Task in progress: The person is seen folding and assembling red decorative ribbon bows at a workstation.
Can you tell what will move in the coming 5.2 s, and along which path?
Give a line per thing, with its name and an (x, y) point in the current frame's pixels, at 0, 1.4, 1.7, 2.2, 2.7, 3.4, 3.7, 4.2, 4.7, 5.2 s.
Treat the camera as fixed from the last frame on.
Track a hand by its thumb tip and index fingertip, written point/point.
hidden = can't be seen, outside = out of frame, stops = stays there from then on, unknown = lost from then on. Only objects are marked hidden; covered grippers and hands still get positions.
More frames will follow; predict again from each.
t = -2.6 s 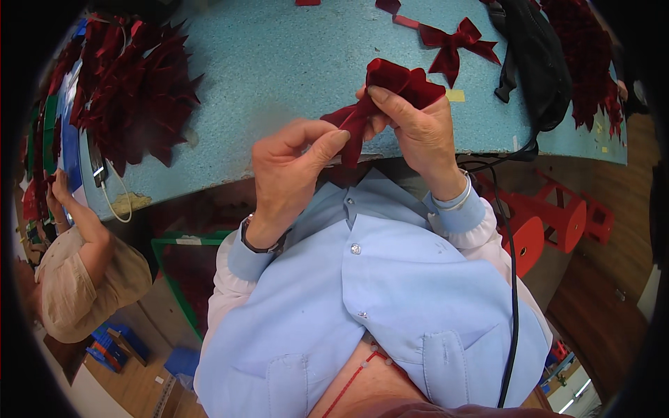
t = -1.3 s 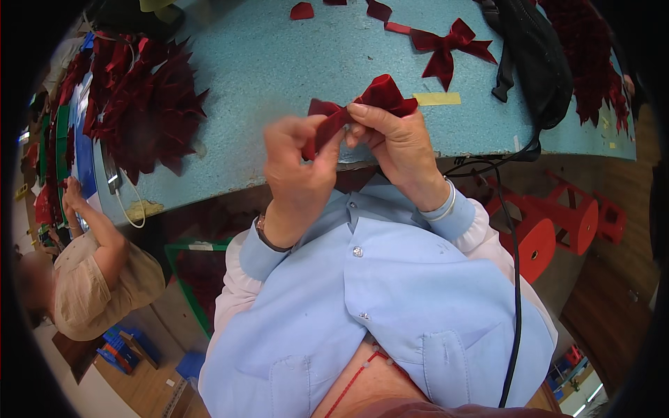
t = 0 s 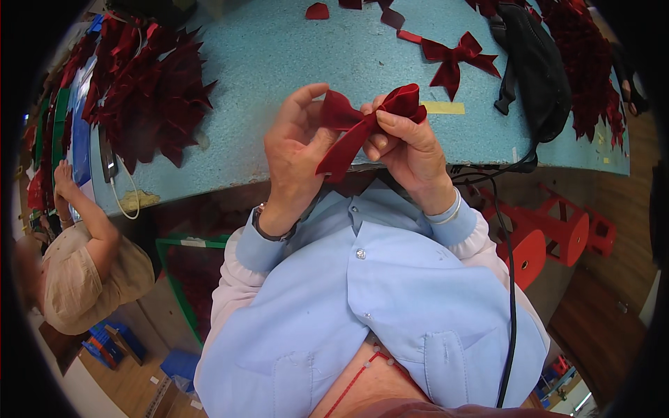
dark red velvet ribbon bow: (370, 120) (357, 96) (360, 101) (386, 104) (436, 123) (424, 107) (409, 100) (397, 92) (405, 91) (407, 87)
left hand: (341, 116)/(327, 86) (335, 75)/(340, 76) (334, 81)/(337, 76) (358, 81)/(366, 84) (407, 92)/(417, 92) (401, 78)/(414, 87) (382, 73)/(397, 81) (372, 67)/(383, 82) (368, 64)/(373, 54) (366, 55)/(393, 57)
right hand: (385, 113)/(374, 105) (387, 94)/(383, 79) (394, 98)/(388, 83) (429, 110)/(420, 93) (460, 106)/(457, 89) (445, 87)/(445, 75) (427, 78)/(424, 74) (422, 73)/(414, 70) (433, 71)/(422, 69) (443, 61)/(429, 62)

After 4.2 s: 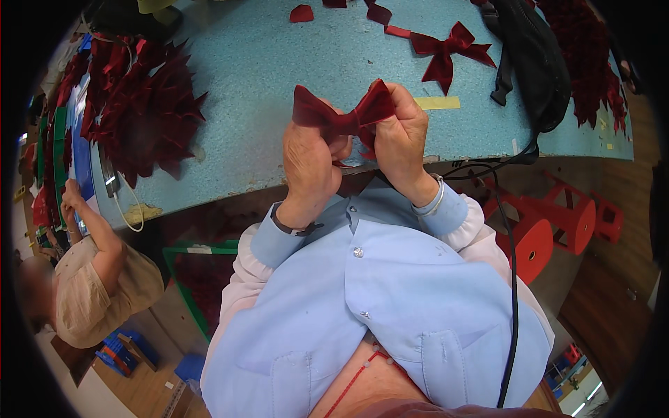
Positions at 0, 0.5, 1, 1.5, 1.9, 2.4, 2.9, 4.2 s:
dark red velvet ribbon bow: (346, 122) (351, 122) (340, 128) (328, 124) (323, 126) (307, 132) (275, 160) (265, 179)
left hand: (314, 101)/(331, 113) (306, 100)/(314, 85) (287, 103)/(324, 94) (281, 109)/(315, 97) (276, 108)/(304, 97) (257, 120)/(250, 98) (225, 162)/(221, 130) (243, 183)/(254, 174)
right hand: (373, 96)/(365, 93) (382, 94)/(370, 93) (381, 88)/(366, 91) (365, 87)/(349, 92) (360, 91)/(344, 93) (337, 101)/(328, 99) (307, 143)/(292, 135) (295, 168)/(282, 153)

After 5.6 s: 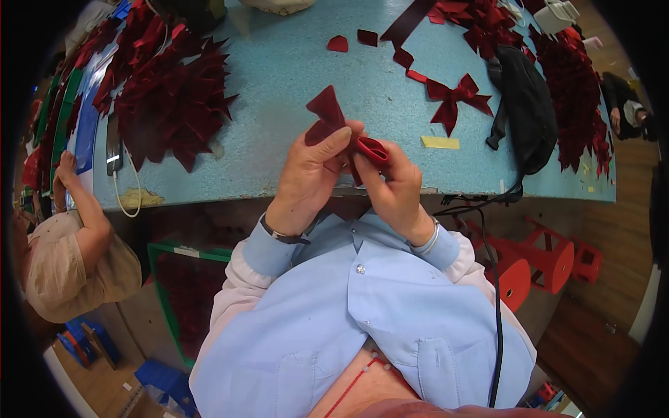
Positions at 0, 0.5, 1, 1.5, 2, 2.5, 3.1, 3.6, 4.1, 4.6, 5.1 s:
dark red velvet ribbon bow: (345, 136) (355, 150) (382, 131) (391, 137) (374, 160) (372, 156) (369, 153) (368, 148) (363, 152) (378, 155) (375, 161)
left hand: (343, 130)/(351, 122) (361, 159)/(358, 139) (393, 139)/(387, 114) (398, 144)/(393, 131) (378, 155)/(379, 157) (378, 152)/(376, 156) (376, 151)/(374, 154) (373, 145)/(371, 148) (366, 152)/(365, 154) (384, 154)/(383, 156) (380, 158)/(381, 157)
right hand: (365, 155)/(361, 145) (381, 143)/(378, 123) (407, 130)/(405, 114) (415, 130)/(409, 120) (389, 144)/(384, 140) (388, 140)/(382, 135) (385, 139)/(380, 136) (380, 134)/(378, 136) (377, 139)/(375, 139) (396, 146)/(393, 140) (399, 155)/(393, 148)

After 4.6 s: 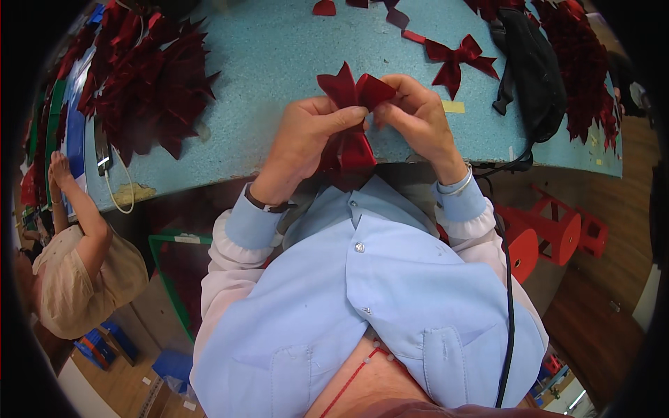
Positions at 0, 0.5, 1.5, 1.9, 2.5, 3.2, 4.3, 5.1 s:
dark red velvet ribbon bow: (353, 113) (346, 122) (379, 92) (385, 93) (388, 77) (368, 72) (336, 79) (292, 69)
left hand: (360, 111)/(360, 115) (353, 116)/(355, 115) (393, 83)/(391, 82) (415, 107)/(401, 82) (411, 87)/(399, 68) (388, 77)/(383, 65) (356, 94)/(354, 75) (305, 77)/(306, 63)
right hand: (379, 99)/(374, 90) (383, 111)/(374, 101) (435, 134)/(447, 125) (420, 116)/(428, 118) (427, 103)/(430, 107) (408, 99)/(409, 88) (373, 86)/(372, 85) (334, 74)/(339, 73)

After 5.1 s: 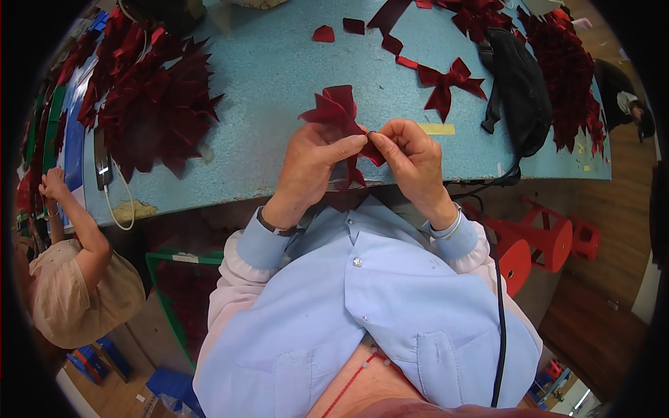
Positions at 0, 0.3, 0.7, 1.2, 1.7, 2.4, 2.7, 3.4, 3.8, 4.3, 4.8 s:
dark red velvet ribbon bow: (345, 127) (310, 188) (346, 194) (381, 130) (400, 100) (439, 125) (470, 159) (489, 167) (434, 129) (406, 128) (371, 116)
left hand: (359, 138)/(356, 123) (312, 198)/(318, 182) (347, 208)/(353, 199) (389, 136)/(387, 138) (407, 101)/(399, 107) (450, 121)/(446, 123) (474, 156)/(468, 156) (497, 170)/(491, 177) (435, 127)/(432, 128) (387, 135)/(394, 134) (348, 136)/(353, 130)
right hand: (378, 136)/(381, 134) (346, 176)/(355, 159) (349, 185)/(353, 166) (382, 116)/(379, 110) (399, 72)/(396, 67) (461, 110)/(448, 98) (484, 128)/(469, 126) (491, 131)/(483, 130) (477, 124)/(461, 122) (411, 127)/(402, 115) (376, 113)/(371, 106)

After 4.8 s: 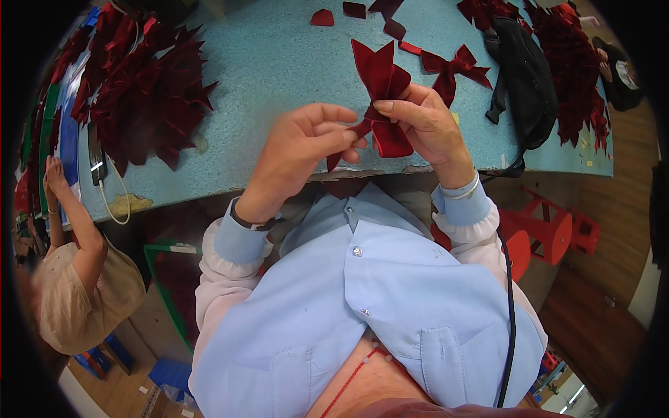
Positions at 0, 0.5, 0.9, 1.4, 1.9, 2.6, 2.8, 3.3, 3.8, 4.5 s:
dark red velvet ribbon bow: (378, 110) (383, 107) (401, 114) (419, 115) (400, 117) (304, 81) (290, 90) (364, 74) (371, 85) (361, 98)
left hand: (352, 133)/(357, 126) (353, 112)/(353, 116) (388, 134)/(389, 130) (403, 123)/(400, 122) (382, 131)/(371, 115) (308, 114)/(294, 77) (278, 96)/(282, 80) (359, 76)/(359, 59) (365, 84)/(362, 72) (374, 107)/(365, 87)
right hand: (384, 106)/(378, 98) (385, 103)/(380, 91) (405, 113)/(399, 95) (421, 126)/(414, 106) (399, 128)/(390, 114) (321, 86)/(310, 78) (303, 98)/(293, 86) (409, 81)/(403, 70) (422, 85)/(411, 75) (400, 109)/(391, 107)

